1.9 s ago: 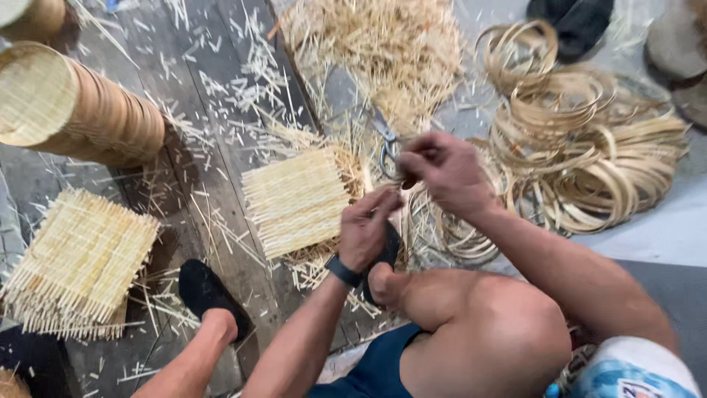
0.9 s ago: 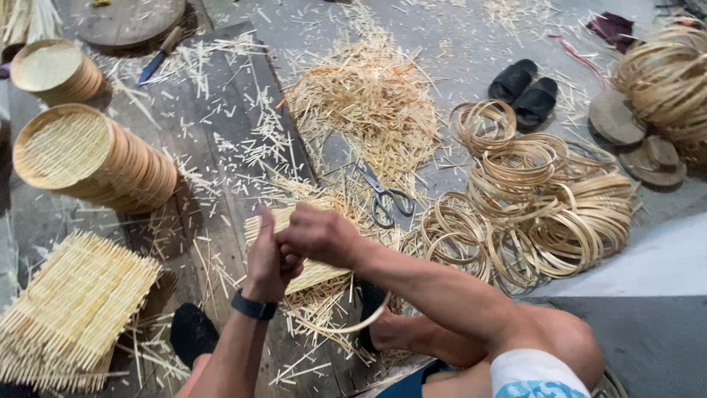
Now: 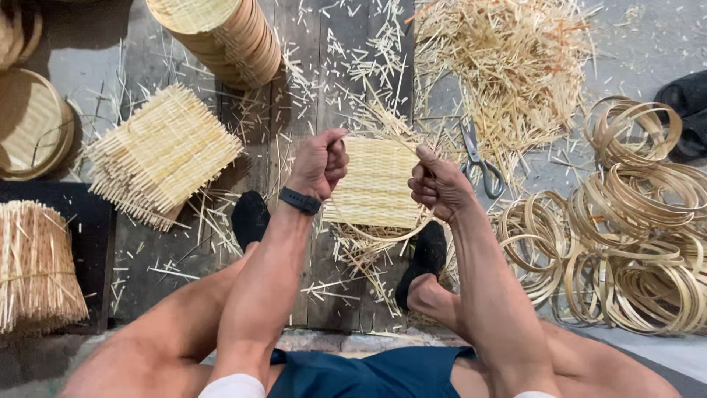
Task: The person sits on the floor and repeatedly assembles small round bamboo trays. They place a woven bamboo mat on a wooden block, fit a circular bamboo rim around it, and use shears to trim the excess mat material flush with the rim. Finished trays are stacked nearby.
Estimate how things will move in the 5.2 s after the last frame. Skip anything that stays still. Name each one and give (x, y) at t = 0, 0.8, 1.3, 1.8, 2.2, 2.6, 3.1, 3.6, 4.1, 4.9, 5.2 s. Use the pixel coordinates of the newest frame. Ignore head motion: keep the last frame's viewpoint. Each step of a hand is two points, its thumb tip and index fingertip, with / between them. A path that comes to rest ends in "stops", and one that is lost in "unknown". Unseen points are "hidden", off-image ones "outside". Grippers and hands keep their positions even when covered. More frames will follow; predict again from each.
round wooden block: hidden hidden hidden hidden hidden hidden hidden hidden hidden (362, 219) (383, 192)
woven bamboo mat: (373, 182) (373, 182) (373, 182) (373, 182) (373, 182) (373, 182) (373, 182) (373, 182) (377, 156) (366, 181) (390, 163)
circular bamboo rim: (378, 188) (367, 178) (364, 178) (366, 178) (365, 181) (364, 180) (362, 181) (363, 177) (371, 168) (364, 184) (386, 167)
left hand: (343, 129)/(332, 146) (331, 179)/(329, 171) (329, 179)/(323, 171) (328, 182)/(323, 177) (330, 178)/(324, 175) (327, 171)/(324, 173) (325, 174)/(308, 169) (330, 159)/(323, 153) (361, 134)/(362, 132) (365, 148)/(358, 149) (375, 178)/(374, 169)
right hand: (424, 146)/(423, 175) (404, 179)/(409, 172) (401, 179)/(406, 174) (402, 177)/(407, 174) (403, 178)/(406, 175) (402, 176)/(411, 166) (400, 181)/(409, 174) (394, 172)/(401, 158) (342, 209)/(343, 174) (405, 125)/(394, 121) (515, 166)/(524, 179)

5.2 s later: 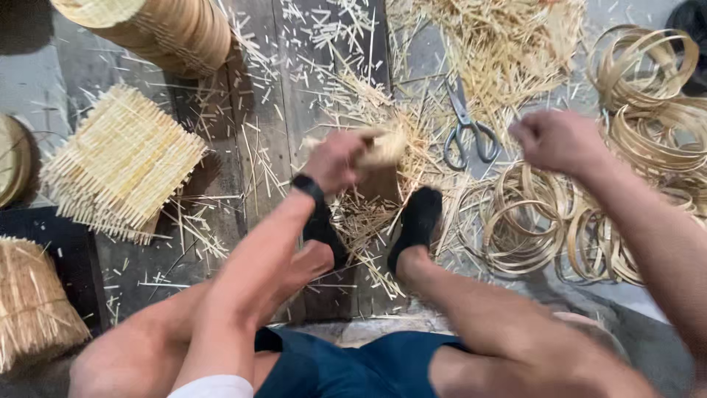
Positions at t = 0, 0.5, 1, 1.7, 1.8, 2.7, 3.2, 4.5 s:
metal shears: (465, 124) (451, 136) (438, 182) (404, 167) (416, 170) (408, 167) (407, 166) (400, 169)
round wooden block: (376, 177) (344, 176) (358, 188) (356, 185) (355, 185) stops
woven bamboo mat: (376, 148) (377, 153) (389, 162) (389, 199) (388, 201) (323, 167) (317, 203) (345, 146)
circular bamboo rim: (373, 151) (346, 173) (359, 183) (356, 182) stops
left hand: (362, 165)/(360, 157) (377, 186)/(337, 149) (373, 215)/(379, 167) (372, 205)/(352, 157) (372, 206)/(359, 159) (366, 212)/(363, 159) (373, 204)/(355, 154) (376, 197)/(355, 155)
right hand: (519, 135)/(530, 149) (451, 166)/(468, 151) (434, 198)/(449, 185) (412, 178)/(430, 161) (419, 179)/(439, 171) (432, 170)/(437, 167) (422, 178)/(437, 160) (408, 185)/(431, 167)

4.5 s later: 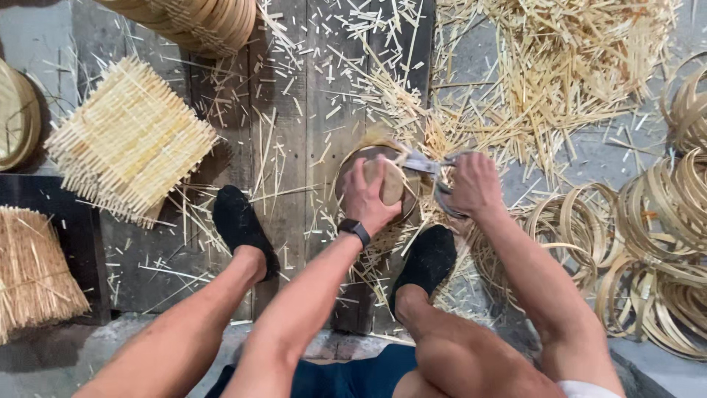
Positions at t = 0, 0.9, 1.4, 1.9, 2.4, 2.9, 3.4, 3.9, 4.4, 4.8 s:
metal shears: (433, 168) (432, 161) (428, 161) (504, 136) (517, 136) stops
round wooden block: (377, 186) (374, 177) (368, 181) (372, 182) (387, 187) (388, 184) (378, 192) (377, 190) (385, 208) (413, 199)
woven bamboo mat: (374, 139) hidden hidden hidden hidden hidden hidden hidden (394, 181) (367, 173)
circular bamboo rim: (377, 186) (374, 179) (369, 183) (373, 184) (385, 189) (385, 186) (378, 191) (381, 186) (395, 184) (367, 174)
left hand: (400, 200)/(383, 153) (393, 210)/(402, 160) (367, 221)/(404, 183) (393, 184)/(383, 146) (393, 150)/(384, 147) (392, 149)/(383, 145) (346, 180)/(340, 180) (364, 209)/(370, 208) (388, 203)/(386, 178) (345, 148)/(345, 172)
right hand: (439, 188)/(469, 172) (440, 171)/(466, 161) (443, 179)/(465, 163) (496, 169)/(528, 161) (476, 140)/(469, 147) (412, 181)/(417, 185) (406, 215)/(412, 220) (409, 211)/(413, 212) (395, 200)/(421, 180) (437, 199)/(435, 180)

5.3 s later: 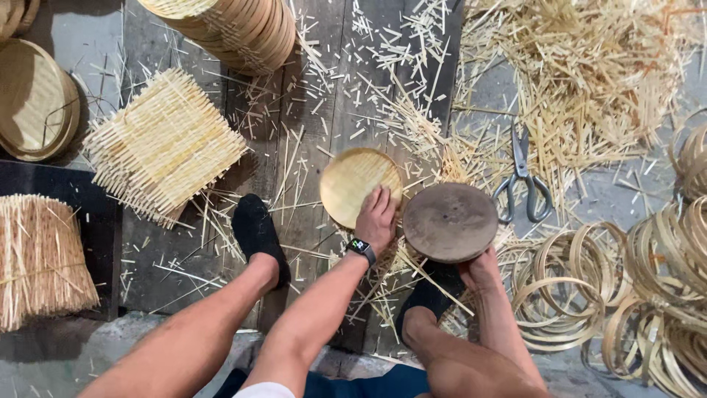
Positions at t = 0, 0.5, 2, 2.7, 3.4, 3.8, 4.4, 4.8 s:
round wooden block: (450, 222) (399, 213) (386, 208) (386, 208) hidden hidden hidden hidden
woven bamboo mat: (360, 187) outside outside stops
circular bamboo rim: (360, 187) outside outside stops
woven bamboo mat: (166, 142) (166, 142) (178, 136) (366, 152) (399, 192) (409, 194) stops
circular bamboo rim: hidden hidden hidden hidden hidden (607, 272) (590, 286) (468, 223)
left hand: (395, 213)/(395, 198) (241, 12)/(251, 14) (222, 175)/(205, 155) (359, 191)/(367, 187) (360, 195)/(355, 190) (343, 181)/(322, 169) (367, 160)/(357, 149) (419, 155)/(430, 169)
right hand: (466, 238)/(466, 222) (456, 225)/(433, 233) (427, 230)/(412, 238) (477, 207)/(446, 205) (432, 206)/(440, 201) (601, 235)/(615, 235) (598, 254)/(590, 251) (569, 233)/(587, 200)

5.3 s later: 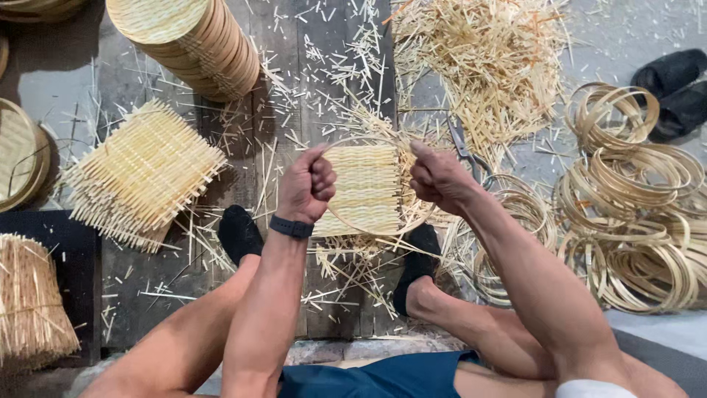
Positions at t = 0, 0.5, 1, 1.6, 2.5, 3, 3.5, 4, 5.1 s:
metal shears: (464, 153) (464, 153) (464, 153) (464, 153) (464, 153) (464, 153) (464, 153) (464, 153) (435, 167)
woven bamboo mat: (359, 190) (359, 190) (359, 190) (359, 190) (359, 190) (351, 166) (335, 191) (334, 199) (312, 156)
circular bamboo rim: (370, 186) (352, 190) (342, 194) (340, 189) (344, 190) (350, 188) (343, 198) (335, 204) (329, 191)
left hand: (320, 144)/(310, 168) (302, 146)/(300, 168) (304, 193)/(299, 184) (304, 193)/(299, 188) (316, 164)/(311, 166) (334, 152)/(337, 151) (336, 160)/(338, 162) (324, 160)/(324, 166) (349, 202)/(319, 167)
right hand: (414, 140)/(436, 171) (413, 149)/(421, 180) (378, 182)/(381, 175) (375, 181)/(379, 176) (367, 176)/(367, 165) (328, 232)/(326, 196) (336, 182)/(332, 165) (340, 162)/(348, 171) (434, 196)/(451, 185)

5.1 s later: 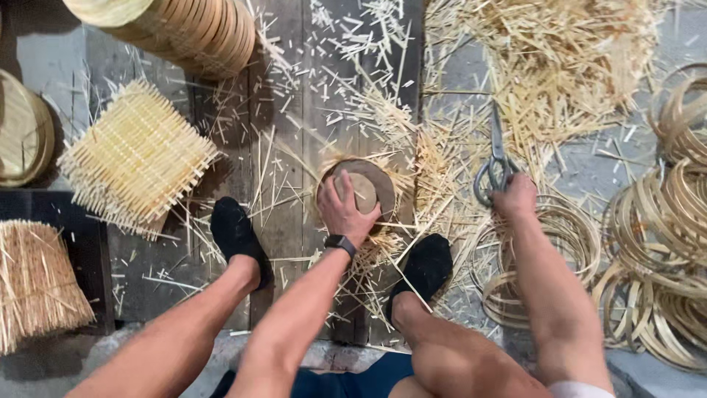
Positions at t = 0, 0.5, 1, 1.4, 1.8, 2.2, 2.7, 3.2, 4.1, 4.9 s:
metal shears: (497, 158) (435, 204) (423, 193) (419, 190) (421, 186) (423, 188) (434, 185) (430, 190) (424, 186) (442, 195)
round wooden block: (358, 193) (367, 199) (372, 206) (369, 210) (371, 203) (368, 203) stops
woven bamboo mat: (336, 160) (375, 163) (346, 181) (345, 180) (334, 192) (337, 178) (354, 169) (369, 159) (362, 157) (393, 170)
circular bamboo rim: (358, 193) (367, 199) (372, 206) (369, 210) (371, 203) (368, 203) stops
left hand: (380, 205)/(347, 166) (391, 225)/(364, 177) (390, 225)/(369, 182) (377, 235)/(380, 189) (390, 226)/(361, 179) (389, 227)/(375, 182) (381, 237)/(383, 186) (386, 224)/(361, 177) stops
right hand: (489, 194)/(513, 182) (433, 220)/(458, 202) (434, 203)/(454, 194) (436, 203)/(453, 187) (433, 204)/(458, 191) (436, 198)/(458, 186) (445, 200)/(464, 190) (440, 199)/(459, 190) (430, 201)/(452, 184) (446, 213)/(472, 194)

